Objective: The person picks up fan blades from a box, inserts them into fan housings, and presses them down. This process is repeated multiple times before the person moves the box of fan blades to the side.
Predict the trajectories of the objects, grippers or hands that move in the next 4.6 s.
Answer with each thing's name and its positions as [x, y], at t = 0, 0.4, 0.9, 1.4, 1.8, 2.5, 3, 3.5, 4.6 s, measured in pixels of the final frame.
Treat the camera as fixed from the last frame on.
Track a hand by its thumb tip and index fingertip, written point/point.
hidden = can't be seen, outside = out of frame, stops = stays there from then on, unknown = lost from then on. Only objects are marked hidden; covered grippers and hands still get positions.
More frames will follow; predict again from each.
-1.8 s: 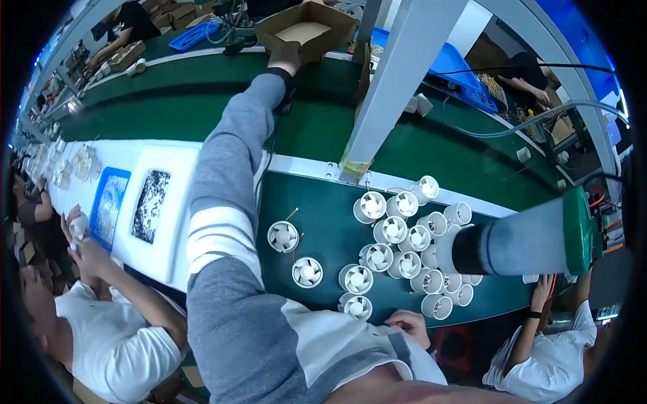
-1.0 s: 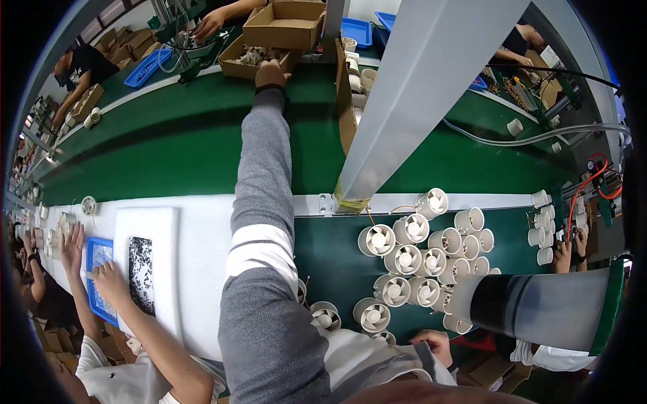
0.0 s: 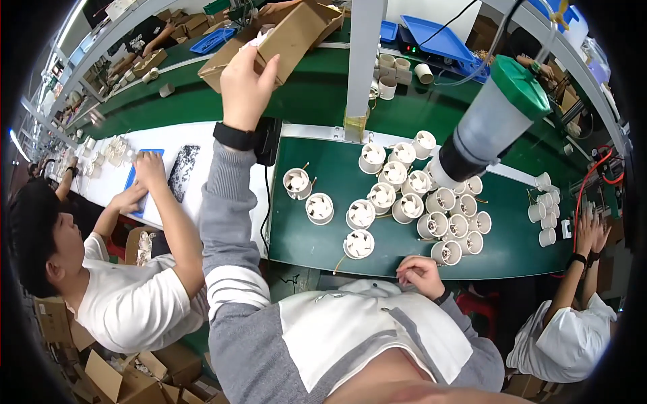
cardboard box of fan blades: [268, 45] [291, 198] [439, 281] [517, 248] [510, 237] stops
white fan blade: hidden hidden hidden hidden hidden [524, 229] [445, 257] [422, 242] hidden
white fan blade: hidden hidden hidden hidden hidden [536, 242] [482, 283] [462, 260] [457, 262]
left hand: [279, 60]/[263, 64] [290, 302]/[279, 309] [382, 345]/[391, 343] [496, 277]/[499, 272] [512, 250]/[513, 248] [519, 228]/[523, 224] [446, 253]/[446, 251] [421, 242]/[421, 238] [453, 237]/[451, 233]
right hand: [403, 274]/[398, 272] [405, 313]/[403, 309] [489, 336]/[491, 306] [537, 282]/[534, 271] [536, 255]/[539, 248] [532, 248]/[537, 237] [481, 289]/[488, 274] [466, 268]/[466, 256] [466, 265]/[462, 257]

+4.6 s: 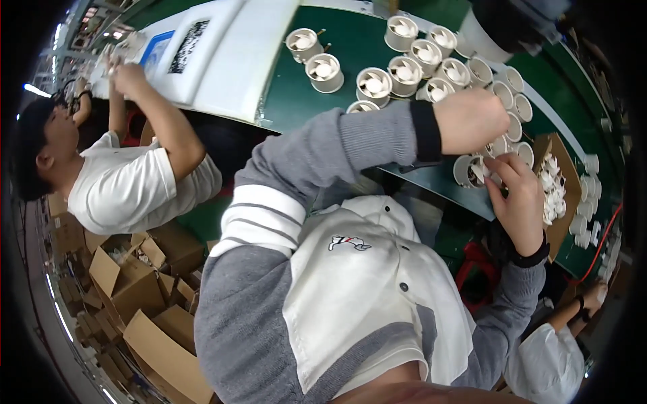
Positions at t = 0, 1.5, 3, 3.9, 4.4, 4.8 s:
white fan blade: [482, 172] [467, 155] hidden hidden hidden hidden
white fan blade: hidden hidden hidden [552, 198] [568, 204] [558, 181]
left hand: [483, 133]/[481, 127] [474, 121]/[474, 118] [536, 176]/[542, 172] [534, 190]/[541, 182] [550, 190]/[555, 183] [525, 190]/[533, 182]
right hand: [494, 183]/[492, 166] [481, 158]/[480, 155] [544, 196]/[548, 185] [553, 208]/[557, 198] [572, 218]/[570, 200] [565, 192]/[559, 179]

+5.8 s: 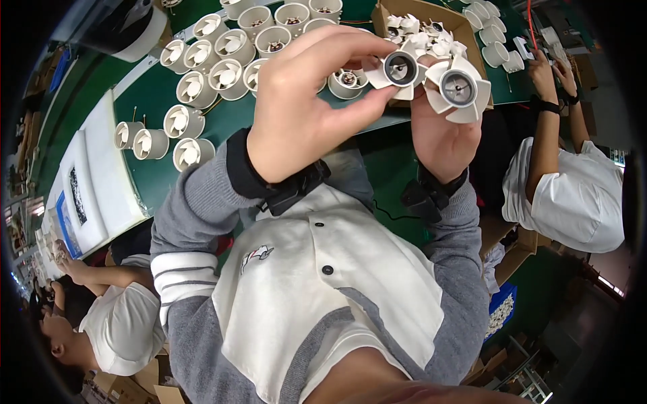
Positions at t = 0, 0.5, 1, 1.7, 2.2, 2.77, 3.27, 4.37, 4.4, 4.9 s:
white fan blade: [399, 69] [303, 119] [306, 85] hidden hidden hidden hidden [304, 71] stops
white fan blade: [457, 89] [357, 100] [367, 74] [352, 77] [350, 77] [356, 76] stops
white fan blade: hidden hidden hidden hidden hidden hidden hidden [333, 102] [330, 102] [279, 37]
white fan blade: hidden hidden hidden hidden hidden hidden hidden [354, 110] [353, 110] [312, 29]
left hand: [380, 94]/[384, 51] [282, 134]/[282, 103] [281, 97]/[284, 78] [301, 57]/[304, 53] [307, 65]/[307, 61] [431, 35]/[428, 34] [428, 37]/[426, 35] [300, 114]/[312, 91] [300, 113]/[310, 90] [264, 33]/[263, 30]
right hand: [476, 109]/[451, 60] [364, 113]/[333, 76] [354, 83]/[355, 59] [351, 75]/[346, 65] [355, 73]/[351, 64] [438, 57]/[437, 42] [445, 57]/[447, 42] [370, 107]/[334, 89] [366, 106]/[331, 89] [322, 27]/[317, 17]

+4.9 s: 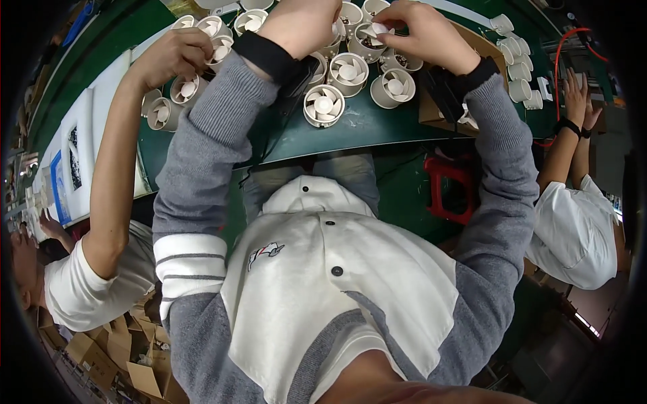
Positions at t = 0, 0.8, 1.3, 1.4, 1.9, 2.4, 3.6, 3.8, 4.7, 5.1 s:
white fan blade: hidden hidden hidden hidden hidden hidden [337, 110] [280, 109] [252, 96] [243, 93]
white fan blade: hidden hidden hidden hidden hidden [454, 52] [366, 140] [335, 127] [353, 126] [358, 124]
left hand: [328, 23]/[327, 20] [331, 16]/[328, 16] [326, 32]/[323, 27] [325, 35]/[324, 25] [330, 39]/[324, 29] [357, 71]/[341, 66] [325, 140]/[334, 79] [279, 139]/[266, 86] [238, 125]/[238, 120] [232, 102]/[225, 96]
right hand: [388, 34]/[383, 23] [381, 38]/[373, 29] [405, 35]/[402, 26] [435, 44]/[434, 36] [473, 89]/[472, 74] [451, 57]/[451, 36] [347, 103]/[310, 98] [323, 107]/[306, 96] [362, 134]/[357, 117] [366, 132]/[361, 120]

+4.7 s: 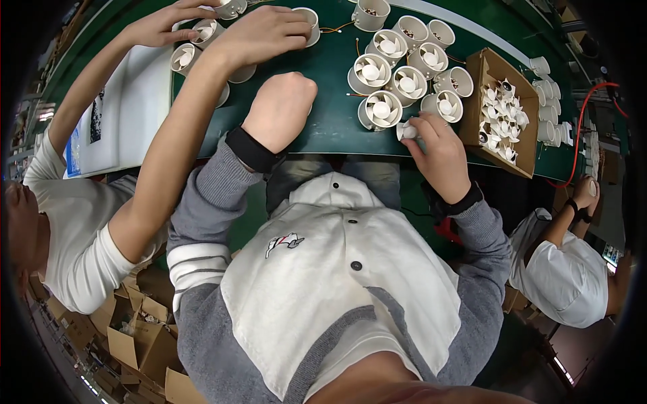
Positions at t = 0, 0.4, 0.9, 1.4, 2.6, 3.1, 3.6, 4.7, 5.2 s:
white fan blade: [321, 80] [310, 75] [317, 9] [318, 23] [300, 22] stops
white fan blade: [406, 131] [410, 131] outside [380, 6] [352, 4] stops
white fan blade: hidden hidden hidden hidden hidden hidden [516, 121] [319, 101] [314, 103]
white fan blade: hidden hidden hidden hidden hidden [534, 90] [515, 154] [409, 117] [398, 130]
left hand: [298, 105]/[300, 100] [302, 80]/[298, 73] [316, 11]/[310, 6] [318, 18]/[315, 7] [500, 104]/[503, 101] [478, 100]/[489, 96] [501, 118]/[525, 105] [304, 109]/[313, 107] [301, 102]/[304, 100]
right hand: [414, 140]/[414, 124] [417, 139]/[416, 127] [414, 6]/outside [385, 7]/outside [516, 100]/[514, 88] [528, 96]/[534, 83] [507, 170]/[518, 147] [418, 131]/[410, 118] [415, 134]/[408, 125]

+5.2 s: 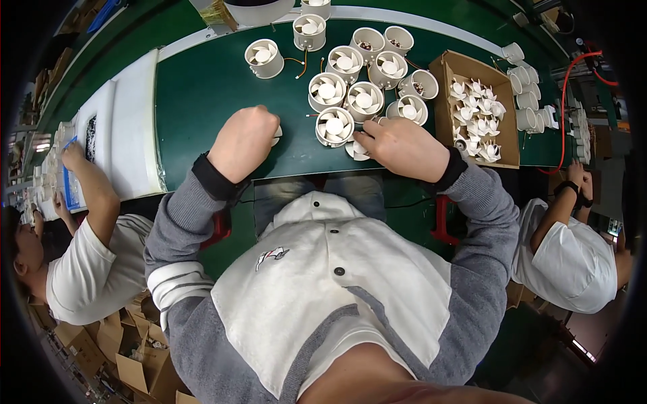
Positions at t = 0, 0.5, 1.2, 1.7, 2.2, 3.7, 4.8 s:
white fan blade: [408, 111] [408, 111] [408, 111] [408, 111] [408, 111] [408, 111] [393, 114]
white fan blade: [275, 133] [339, 86] hidden hidden hidden [361, 41] [361, 41]
white fan blade: [359, 147] [354, 155] [399, 35] [399, 32] [395, 35] stops
white fan blade: hidden hidden hidden hidden hidden [428, 79] [409, 81]
white cylindrical fan housing: [421, 86] [421, 86] [421, 86] [421, 86] [421, 86] [421, 86] [402, 85]
left hand: [262, 134]/[264, 131] [333, 99]/[334, 82] [367, 31]/[366, 27] [377, 31]/[376, 27] [374, 32]/[369, 29] [322, 153]/[319, 146] [370, 123]/[387, 105]
right hand: [377, 149]/[370, 140] [369, 158]/[364, 147] [405, 41]/[407, 30] [404, 40]/[404, 28] [397, 39]/[398, 32] [438, 81]/[436, 66] [411, 79]/[407, 67]

